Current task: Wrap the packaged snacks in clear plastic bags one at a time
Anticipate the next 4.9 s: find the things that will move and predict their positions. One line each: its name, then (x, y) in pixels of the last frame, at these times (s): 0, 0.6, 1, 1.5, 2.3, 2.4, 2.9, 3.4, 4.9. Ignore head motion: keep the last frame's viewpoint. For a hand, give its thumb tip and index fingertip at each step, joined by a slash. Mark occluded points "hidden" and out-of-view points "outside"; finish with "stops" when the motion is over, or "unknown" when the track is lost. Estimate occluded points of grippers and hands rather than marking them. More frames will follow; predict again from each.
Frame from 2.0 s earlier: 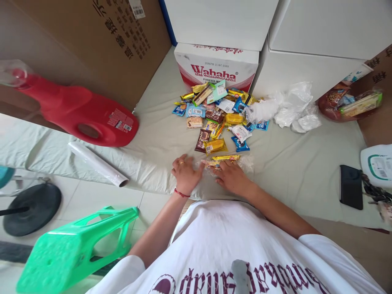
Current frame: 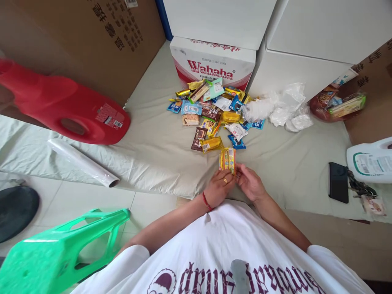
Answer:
bundle of yellow snack bars: (228, 160) (243, 163) (343, 109) (340, 98) (341, 103) stops
clear plastic wrap: (228, 160) (245, 162) (343, 108) (340, 98) hidden hidden hidden hidden hidden
clear plastic wrap: hidden hidden hidden hidden (252, 110) (250, 109) (241, 147) (239, 163) (236, 170)
left hand: (232, 181)/(237, 182) (253, 161)/(246, 157) (231, 158)/(223, 156) (200, 174)/(196, 175) (202, 181)/(203, 178) (203, 182)/(203, 179) (223, 170)/(221, 168) (241, 161)/(235, 165) (225, 164)/(227, 165)
right hand: (239, 165)/(229, 165) (249, 170)/(244, 160) (340, 112)/(346, 110) (346, 89)/(339, 95) (257, 116)/(254, 114) (247, 120)/(245, 119) (252, 144)/(254, 147) (241, 167)/(241, 160) (243, 177)/(237, 176)

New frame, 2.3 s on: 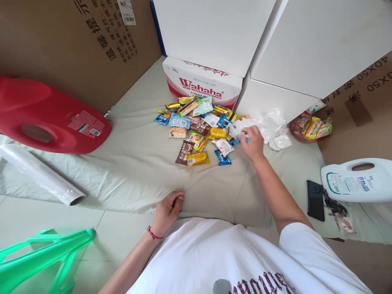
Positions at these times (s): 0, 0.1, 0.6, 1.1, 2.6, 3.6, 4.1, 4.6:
clear plastic wrap: (238, 128) (236, 127) (225, 165) (223, 180) (219, 188) (218, 179) (219, 191) (211, 197)
left hand: (184, 199)/(185, 195) (184, 200)/(185, 196) (205, 189)/(204, 186) (224, 179)/(219, 182) (209, 180)/(211, 181) (203, 173)/(203, 172) (209, 181)/(206, 181) (204, 182)/(196, 185)
right hand: (242, 135)/(240, 132) (233, 137)/(232, 136) (235, 163)/(238, 165) (225, 185)/(225, 178) (226, 196)/(220, 195) (241, 203)/(236, 202) (229, 170)/(229, 172) (221, 188)/(218, 177)

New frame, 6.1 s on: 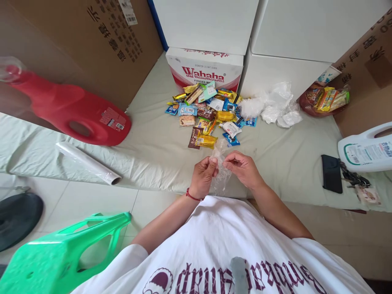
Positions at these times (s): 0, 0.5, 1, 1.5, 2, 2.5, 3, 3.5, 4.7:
clear plastic wrap: (220, 163) (219, 169) (220, 157) (223, 151) (215, 152) (209, 173) (217, 178) (220, 176) (216, 177)
left hand: (217, 158)/(217, 169) (212, 162)/(207, 171) (195, 148)/(196, 151) (209, 153)/(209, 157) (205, 164)/(206, 169) (170, 169)/(184, 179) (202, 159)/(199, 166) (188, 157)/(191, 165) (188, 175)/(187, 181)
right hand: (223, 163)/(225, 165) (224, 151)/(229, 156) (251, 137)/(251, 145) (239, 132)/(228, 142) (220, 136)/(227, 140) (220, 154)/(224, 162) (235, 160)/(236, 167) (245, 161)/(242, 161) (225, 155)/(223, 158)

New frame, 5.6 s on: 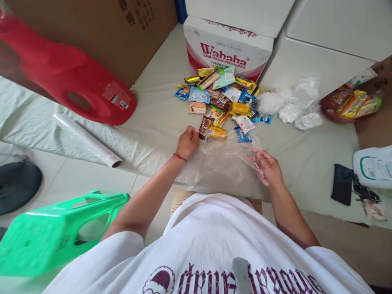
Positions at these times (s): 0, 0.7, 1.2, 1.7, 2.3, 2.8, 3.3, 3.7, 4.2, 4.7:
clear plastic wrap: (228, 157) (234, 165) (235, 166) (239, 168) (236, 170) (235, 168) (231, 170) (229, 166) (225, 166) (218, 170)
left hand: (198, 129)/(195, 134) (207, 146)/(203, 149) (213, 162)/(206, 157) (213, 167)/(209, 169) (211, 172)/(203, 177) (227, 180)/(234, 178) (213, 168)/(214, 170) (212, 171)/(213, 159) (199, 173)/(202, 163) (187, 173)/(197, 162)
right hand: (257, 151)/(251, 151) (265, 158)/(257, 155) (261, 160)/(254, 160) (283, 165)/(282, 152) (228, 146)/(231, 151) (211, 142)/(219, 150) (220, 143)/(223, 146) (241, 162)/(245, 149) (262, 154)/(264, 153) (231, 151)/(233, 152)

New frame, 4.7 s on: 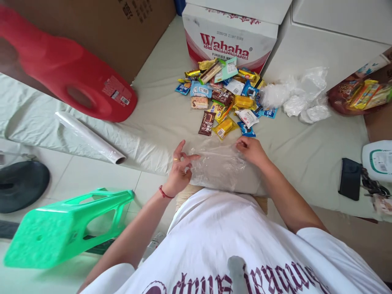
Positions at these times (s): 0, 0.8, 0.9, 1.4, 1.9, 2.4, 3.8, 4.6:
clear plastic wrap: (220, 166) (237, 165) (239, 165) (226, 161) stops
brown cocoa snack packet: (207, 123) (207, 123) (207, 123) (207, 123) (207, 123) (206, 109) (220, 149) (220, 149)
yellow cake packet: (225, 127) (225, 127) (225, 127) (225, 127) (236, 118) hidden (246, 122) (221, 152)
white snack packet: (247, 118) (247, 118) (247, 118) (247, 118) (262, 108) (266, 116) stops
left hand: (190, 169)/(199, 158) (222, 162)/(220, 149) (223, 163)/(222, 149) (217, 156)/(216, 142) (211, 153)/(213, 142) (212, 152)/(213, 140) (206, 149)/(208, 138) (202, 147)/(205, 138)
right hand: (233, 146)/(235, 148) (265, 169)/(266, 168) (270, 157)/(273, 151) (266, 131)/(263, 133) (244, 129)/(238, 118) (215, 116)/(211, 104) (252, 129)/(245, 118) (224, 164)/(219, 147)

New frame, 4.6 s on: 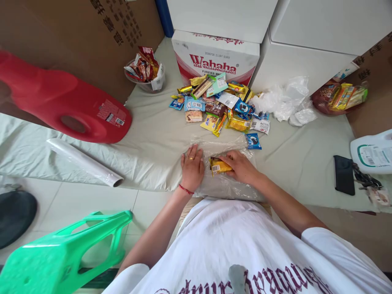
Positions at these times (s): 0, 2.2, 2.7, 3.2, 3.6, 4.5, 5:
clear plastic wrap: (225, 180) (228, 179) (202, 172) (206, 163) (217, 166) (222, 165) (219, 164)
yellow cake packet: (221, 166) (222, 161) (214, 163) (211, 164) (218, 166) stops
left hand: (201, 159)/(204, 150) (216, 175)/(224, 172) (193, 174)/(197, 160) (191, 154)/(187, 146) (213, 161)/(208, 156) (214, 162)/(209, 156) (211, 160)/(217, 162)
right hand: (225, 174)/(218, 158) (232, 177)/(227, 177) (217, 155)/(215, 155) (218, 160)/(216, 161) (220, 158)/(217, 160) (224, 170)/(218, 165) (223, 167)/(214, 162)

